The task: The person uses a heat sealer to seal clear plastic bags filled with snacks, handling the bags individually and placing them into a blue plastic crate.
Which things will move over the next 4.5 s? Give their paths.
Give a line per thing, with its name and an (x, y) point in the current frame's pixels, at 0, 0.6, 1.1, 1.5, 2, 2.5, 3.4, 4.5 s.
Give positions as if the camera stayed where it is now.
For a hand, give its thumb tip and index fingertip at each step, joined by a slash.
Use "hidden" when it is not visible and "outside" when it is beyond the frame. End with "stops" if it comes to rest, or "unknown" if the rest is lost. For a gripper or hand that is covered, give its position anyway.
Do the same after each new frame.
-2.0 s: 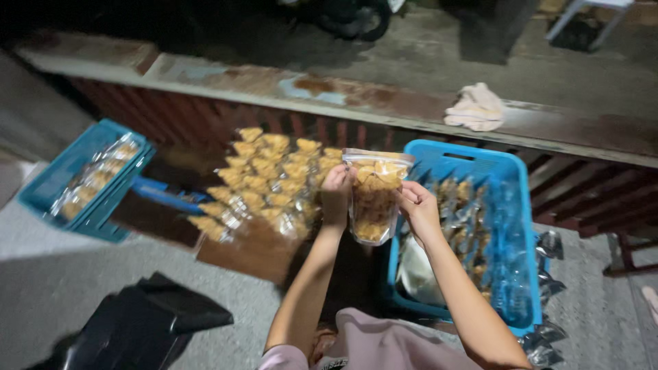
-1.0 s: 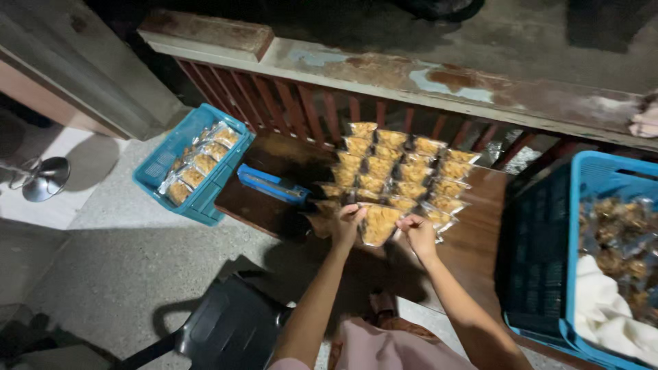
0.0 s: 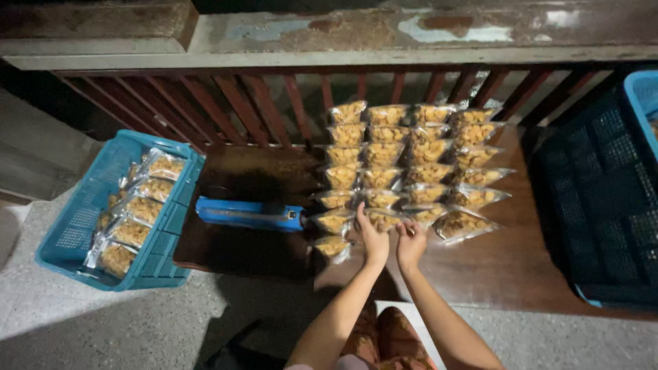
clear snack bag with foil back: (383, 221) (390, 231) (382, 234) stops
left hand: (379, 223)/(361, 204) (384, 242)/(377, 218) (411, 246)/(411, 230) (400, 253)/(402, 235) (333, 249)/(332, 231) (240, 242)/(240, 228) (195, 233)/(203, 224) (223, 232)/(234, 223)
right hand: (400, 222)/(403, 223) (411, 236)/(415, 229) (442, 246)/(438, 235) (440, 253)/(436, 236) (376, 260)/(377, 241) (300, 247)/(307, 234) (285, 251)/(291, 242) (316, 265)/(312, 260)

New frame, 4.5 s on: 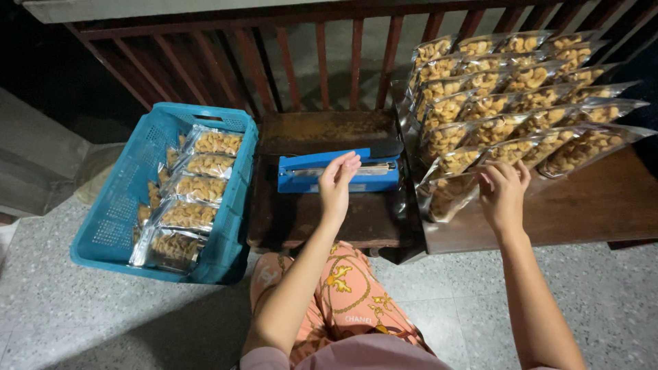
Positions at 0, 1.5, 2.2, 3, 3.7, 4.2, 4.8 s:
clear snack bag with foil back: (448, 196) (371, 214) (361, 218) (362, 226) (336, 218) (332, 222) (332, 223)
left hand: (347, 162)/(352, 155) (366, 215)/(363, 195) (350, 201)/(354, 196) (348, 206)/(351, 203) (320, 197)/(325, 195) stops
right hand: (480, 177)/(477, 170) (389, 168)/(391, 163) (380, 159)/(379, 156) (383, 153)/(384, 146) (386, 132)/(395, 140) (390, 146)/(399, 148) (390, 150)/(392, 156)

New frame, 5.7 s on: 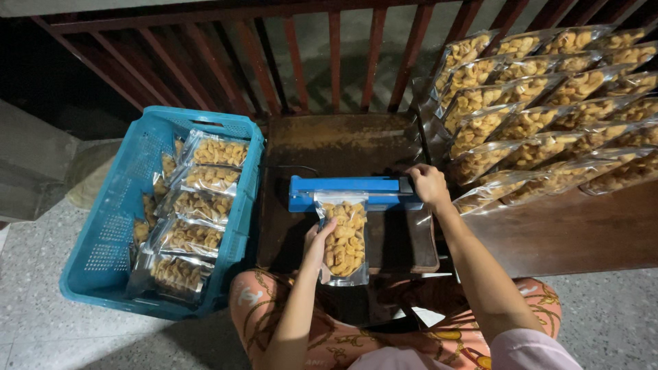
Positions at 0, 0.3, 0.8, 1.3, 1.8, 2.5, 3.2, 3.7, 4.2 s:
right hand: (413, 168)/(409, 169) (413, 169)/(410, 170) (414, 169)/(412, 170) (414, 170)/(411, 171) (415, 171)/(412, 173) (413, 171)/(410, 172) (406, 142)/(406, 138) (406, 158)/(418, 156) (407, 166)/(416, 164)

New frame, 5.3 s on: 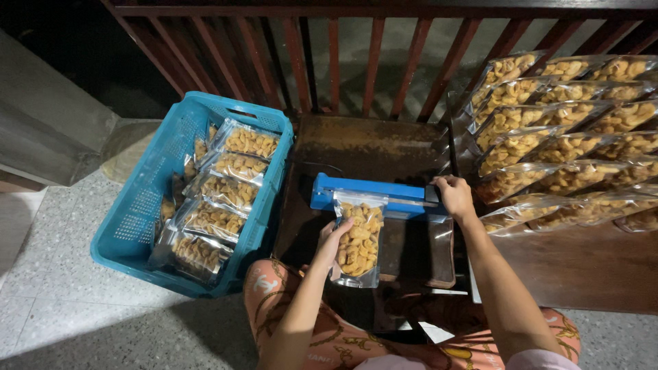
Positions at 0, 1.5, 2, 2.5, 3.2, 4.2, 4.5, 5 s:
clear snack bag with foil back: (359, 239) (359, 241) (358, 241) (357, 242) (373, 246) (357, 238) stops
left hand: (351, 219)/(354, 220) (352, 221)/(352, 223) (350, 221)/(354, 221) (352, 224)/(354, 223) (373, 243)/(362, 226) (353, 232)/(350, 226) stops
right hand: (440, 179)/(435, 181) (439, 181)/(434, 181) (440, 179)/(434, 181) (463, 189)/(474, 177) (369, 274)/(380, 245) (444, 153)/(450, 153) (444, 158)/(450, 162) (444, 168)/(448, 168)

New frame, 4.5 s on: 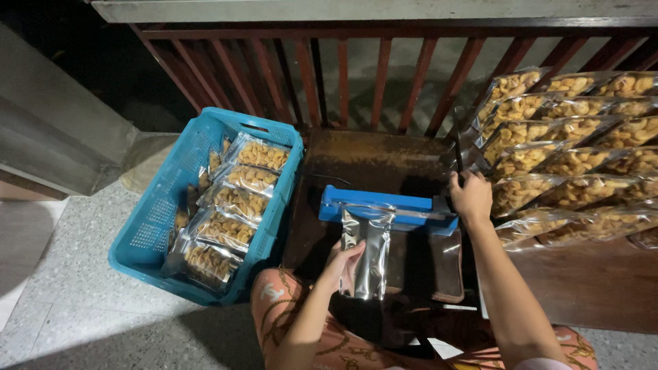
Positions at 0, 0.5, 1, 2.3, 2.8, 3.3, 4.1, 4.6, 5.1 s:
right hand: (453, 173)/(460, 176) (454, 182)/(458, 182) (452, 183)/(455, 182) (451, 185)/(449, 188) (451, 186)/(449, 188) (450, 187)/(449, 188) (451, 183)/(453, 184) (453, 152)/(453, 151) (454, 178)/(456, 175)

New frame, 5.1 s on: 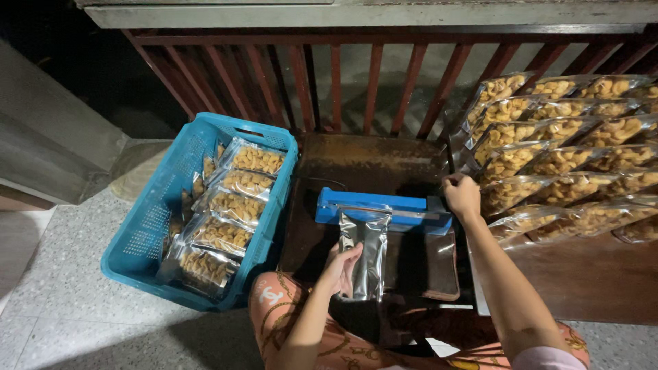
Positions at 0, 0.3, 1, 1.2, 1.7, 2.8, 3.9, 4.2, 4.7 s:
clear snack bag with foil back: (362, 254) (362, 254) (362, 254) (363, 254) (363, 254) (362, 255) (387, 257) (370, 260) (268, 252)
left hand: (359, 247)/(357, 241) (358, 247)/(356, 239) (360, 248)/(358, 243) (359, 248)/(357, 243) (360, 247)/(357, 242) (359, 247)/(357, 242) (370, 268)/(360, 246) (369, 277)/(349, 247) (269, 272)/(243, 254)
right hand: (445, 179)/(447, 177) (444, 182)/(447, 181) (446, 183)/(446, 184) (447, 184)/(447, 184) (446, 185)/(447, 184) (447, 185)/(448, 185) (401, 272)/(397, 247) (387, 270)/(378, 249) (286, 257)/(286, 229)

